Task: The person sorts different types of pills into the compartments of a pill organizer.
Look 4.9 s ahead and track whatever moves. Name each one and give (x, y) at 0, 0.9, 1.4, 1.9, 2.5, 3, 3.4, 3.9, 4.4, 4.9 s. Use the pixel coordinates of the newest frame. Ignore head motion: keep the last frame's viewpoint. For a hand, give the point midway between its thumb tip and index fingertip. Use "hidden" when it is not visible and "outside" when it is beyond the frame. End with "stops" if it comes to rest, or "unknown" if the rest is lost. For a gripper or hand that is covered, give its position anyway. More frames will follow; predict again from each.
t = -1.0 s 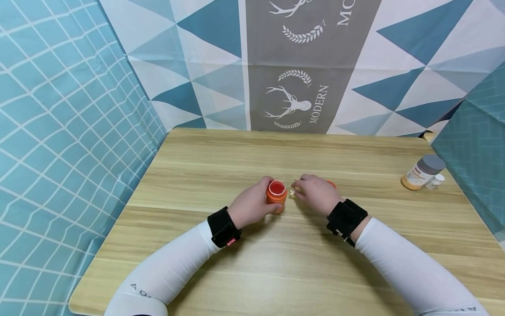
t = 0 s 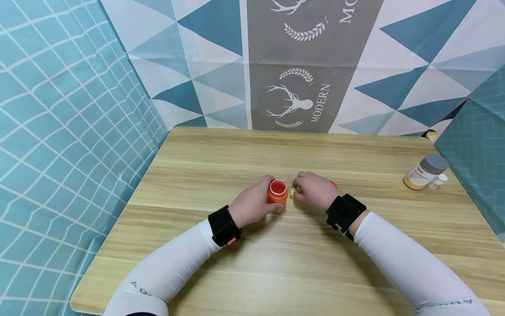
orange pill bottle: (277, 197) (279, 199) (279, 199) (288, 205) (298, 212) (302, 212) (301, 213) stops
orange bottle cap: (334, 184) (334, 184) (334, 184) (326, 188) (328, 189) (324, 177) (310, 196) (308, 201) stops
left hand: (276, 195) (278, 196) (278, 197) (289, 205) (298, 210) (302, 210) (305, 210) stops
right hand: (291, 192) (284, 183) (280, 191) (317, 178) (323, 190) (316, 179) (309, 204) (300, 209) (296, 202) (300, 205)

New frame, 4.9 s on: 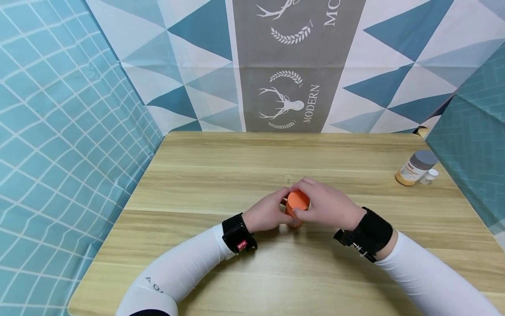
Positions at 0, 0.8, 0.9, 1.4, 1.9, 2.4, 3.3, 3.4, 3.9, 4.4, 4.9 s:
orange pill bottle: (294, 215) (295, 214) (295, 214) (296, 213) (295, 217) (295, 219) (294, 218) (294, 218) (295, 217) (295, 216) (349, 192)
orange bottle cap: (298, 201) (300, 201) (299, 200) (300, 198) (299, 203) (297, 202) (298, 201) (298, 203) (300, 205) (299, 206) (360, 179)
left hand: (298, 209) (298, 207) (299, 208) (299, 210) (299, 209) (298, 211) (299, 212) (298, 211) (300, 212) (300, 213) (282, 199)
right hand: (290, 204) (291, 204) (293, 204) (292, 199) (290, 207) (286, 207) (287, 205) (283, 205) (289, 207) (290, 208) (351, 177)

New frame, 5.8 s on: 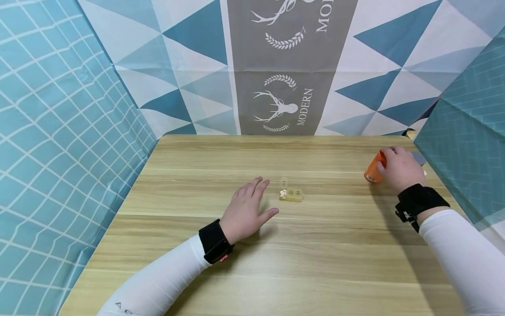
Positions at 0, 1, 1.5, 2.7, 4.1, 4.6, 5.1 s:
left hand: (269, 196) (281, 183) (283, 185) (281, 197) (283, 190) stops
right hand: (380, 158) (290, 195) stops

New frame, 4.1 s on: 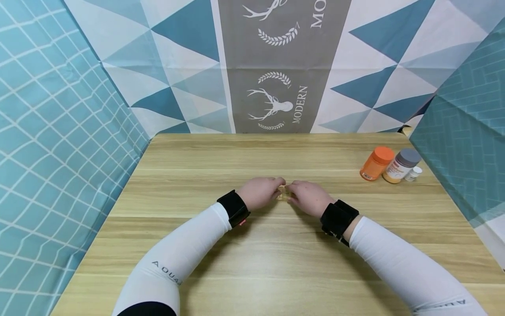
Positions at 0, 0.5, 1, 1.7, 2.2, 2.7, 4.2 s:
left hand: (279, 189) (279, 192) (278, 191) (278, 190) (278, 196) stops

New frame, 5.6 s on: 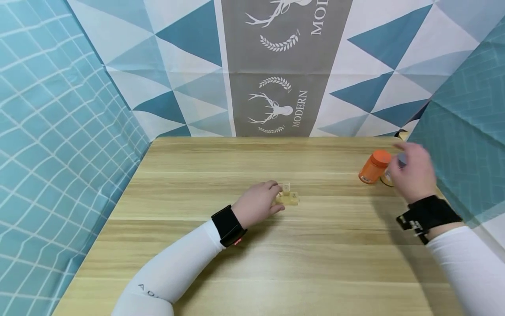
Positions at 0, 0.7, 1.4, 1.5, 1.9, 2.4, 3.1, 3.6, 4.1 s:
white-labelled grey pill bottle: (388, 177) (394, 174) (372, 187) (346, 194) (290, 211) (290, 214) (284, 217) (281, 220) (283, 221)
grey cap with orange interior: (402, 159) (403, 161) (382, 177) (354, 183) (295, 199) (295, 202) (289, 208) stops
left hand: (278, 200) (267, 200) (276, 202) (283, 205) (290, 206) (289, 210) (285, 217) stops
right hand: (391, 151) (401, 161) (374, 177) (347, 185) (286, 205) (284, 204) (280, 209) stops

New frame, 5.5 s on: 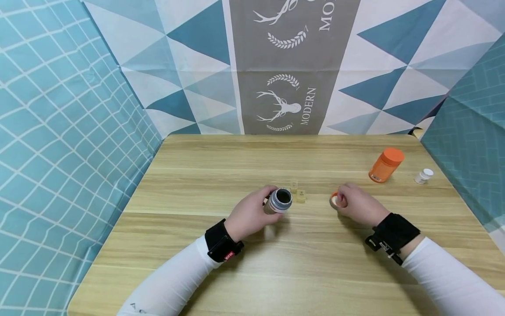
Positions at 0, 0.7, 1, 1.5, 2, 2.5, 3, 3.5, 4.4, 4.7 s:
white-labelled grey pill bottle: (276, 203) (272, 192) (273, 187) (278, 186) (282, 187) (284, 186) (287, 185) (289, 185) (285, 187) (283, 189)
left hand: (278, 205) (273, 194) (273, 189) (278, 187) (280, 187) (281, 183) (283, 182) (284, 182) (281, 185) (281, 189)
right hand: (338, 207) (322, 191) (301, 192) (295, 196) (295, 196) (295, 197) (295, 197) (296, 199) (295, 197) (295, 193)

